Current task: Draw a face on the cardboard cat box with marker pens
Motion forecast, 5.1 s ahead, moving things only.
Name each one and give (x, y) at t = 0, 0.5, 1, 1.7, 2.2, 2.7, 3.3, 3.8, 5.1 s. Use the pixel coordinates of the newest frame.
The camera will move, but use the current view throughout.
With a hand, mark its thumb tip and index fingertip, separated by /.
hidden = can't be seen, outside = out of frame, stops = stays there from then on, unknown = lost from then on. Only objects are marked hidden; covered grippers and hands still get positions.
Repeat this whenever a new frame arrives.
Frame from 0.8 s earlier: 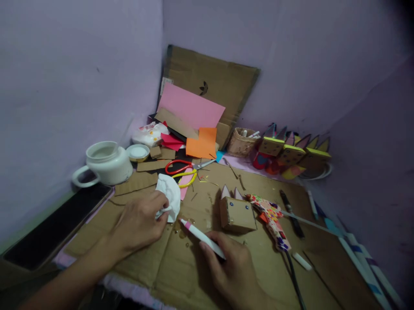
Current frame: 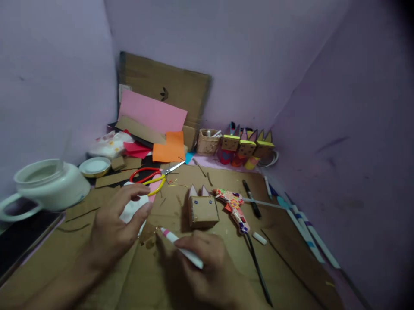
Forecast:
white marker with pink band: (181, 247) (274, 195) (260, 225) (245, 233) (243, 233) (243, 234) (248, 226) (249, 223) (282, 247)
left hand: (148, 205)/(149, 195) (193, 224)/(193, 195) (198, 216)/(195, 192) (195, 216)/(199, 192) (195, 216)/(198, 193) (193, 216)/(199, 194) (194, 217)/(197, 192) (198, 215)/(196, 190) (143, 193)/(140, 187)
right hand: (187, 254)/(177, 250) (276, 188)/(279, 199) (238, 213)/(239, 218) (230, 220)/(228, 231) (227, 219)/(224, 228) (226, 220)/(225, 231) (231, 214)/(230, 223) (233, 211)/(234, 219) (265, 241)/(263, 237)

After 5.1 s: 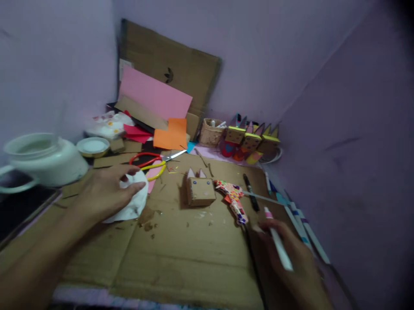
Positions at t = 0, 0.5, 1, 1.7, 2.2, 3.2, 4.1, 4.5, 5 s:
crumpled white tissue: (131, 198) (135, 194) (133, 186) (131, 186) (133, 192) (128, 182) stops
white marker with pink band: (278, 239) (166, 230) (162, 222) (155, 219) (167, 209) (180, 210) (203, 208) (194, 210) (186, 212)
white cap of pink marker: (258, 229) (154, 221) (151, 216) (143, 214) (142, 205) (140, 204) (145, 208) (145, 211) (148, 215)
left hand: (142, 177)/(139, 171) (133, 195)/(138, 195) (134, 198)/(139, 197) (133, 198)/(138, 197) (129, 190)/(138, 188) (139, 205)/(148, 209) (145, 209)/(152, 213) (143, 211)/(153, 214) (150, 216)/(156, 217)
right hand: (261, 232)/(259, 228) (162, 224)/(153, 226) (158, 221)/(150, 221) (151, 218)/(142, 218) (143, 209)/(159, 201) (164, 203)/(167, 200) (204, 201)/(179, 201) unknown

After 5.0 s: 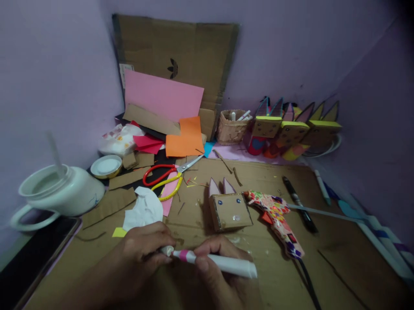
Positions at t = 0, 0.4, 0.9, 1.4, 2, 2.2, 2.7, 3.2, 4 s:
white marker with pink band: (215, 262) (212, 266) (212, 276) (209, 285) (202, 304) (197, 291) (191, 289) (187, 290) (198, 287)
white cap of pink marker: (167, 251) (169, 255) (159, 222) (161, 223) (162, 224) (162, 225) (162, 226) (162, 226) (168, 233)
left hand: (170, 251)/(177, 254) (174, 258)/(181, 256) (160, 226)/(160, 229) (162, 228)/(162, 229) (163, 229)/(164, 230) (163, 229)/(165, 230) (163, 229)/(163, 235) (163, 229)/(164, 232) (160, 235)/(172, 235)
right hand: (194, 254)/(191, 263) (193, 253)/(186, 260) (200, 265)/(196, 267) (207, 288)/(192, 279) (209, 305)/(187, 298) (198, 296)/(178, 285) (193, 295)/(172, 285) (185, 303)/(169, 299) (194, 294)/(177, 293)

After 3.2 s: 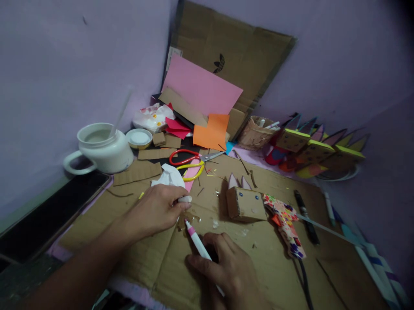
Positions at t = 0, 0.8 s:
white marker with pink band: (204, 255) (218, 253)
white cap of pink marker: (185, 200) (190, 207)
right hand: (202, 264)/(188, 258) (212, 259)/(201, 252)

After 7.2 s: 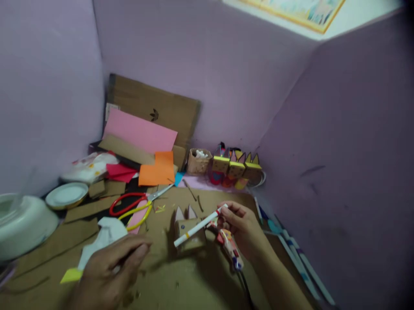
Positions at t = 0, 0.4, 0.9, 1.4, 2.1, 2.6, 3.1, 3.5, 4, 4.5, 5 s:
cardboard cat box: (189, 232) (189, 232) (189, 232) (189, 232) (189, 232) (192, 234) (195, 241) (195, 246) stops
white marker with red tip: (199, 227) (200, 257) outside outside (219, 304) (251, 268) (257, 257) (247, 268) (247, 273) (242, 272) (240, 271)
white cap of red marker: (224, 208) (232, 245) (196, 289) (174, 269) (154, 250) hidden hidden hidden hidden hidden hidden
left hand: (145, 255)/(150, 249) (181, 268)/(189, 264) (177, 291)/(190, 261) (155, 285)/(150, 303) (167, 255)/(168, 219) (185, 256)/(183, 212) (185, 259)/(184, 225) (191, 261)/(187, 234) (188, 258)/(187, 235) stops
right hand: (220, 209)/(218, 211) (227, 243)/(223, 243) (209, 296)/outside outside (206, 285)/outside (248, 255)/(236, 244) (244, 254)/(234, 252) (228, 260)/(227, 265) (228, 262)/(227, 270) (222, 261)/(221, 269) (223, 261)/(222, 269)

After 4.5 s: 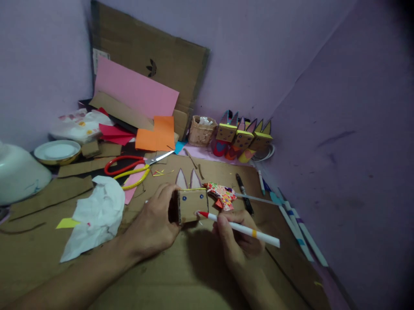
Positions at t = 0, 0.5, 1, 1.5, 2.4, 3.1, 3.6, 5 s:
white marker with red tip: (240, 228) (239, 227) (239, 227) (236, 227) (236, 228) (211, 226) (209, 285) (193, 270)
white cap of red marker: hidden hidden hidden hidden hidden hidden (149, 212) (189, 269)
left hand: (186, 215)/(184, 194) (184, 214)/(185, 195) (183, 216)/(185, 195) (182, 217)/(184, 195) (186, 216)/(185, 195) (199, 225)/(195, 217) (205, 273)/(190, 269) (169, 264)/(173, 272)
right hand: (219, 218)/(218, 225) (221, 218)/(218, 225) (220, 218)/(219, 225) (216, 219)/(215, 226) (219, 219)/(217, 227) (219, 228)/(206, 219) (201, 269)/(196, 304) (184, 264)/(192, 294)

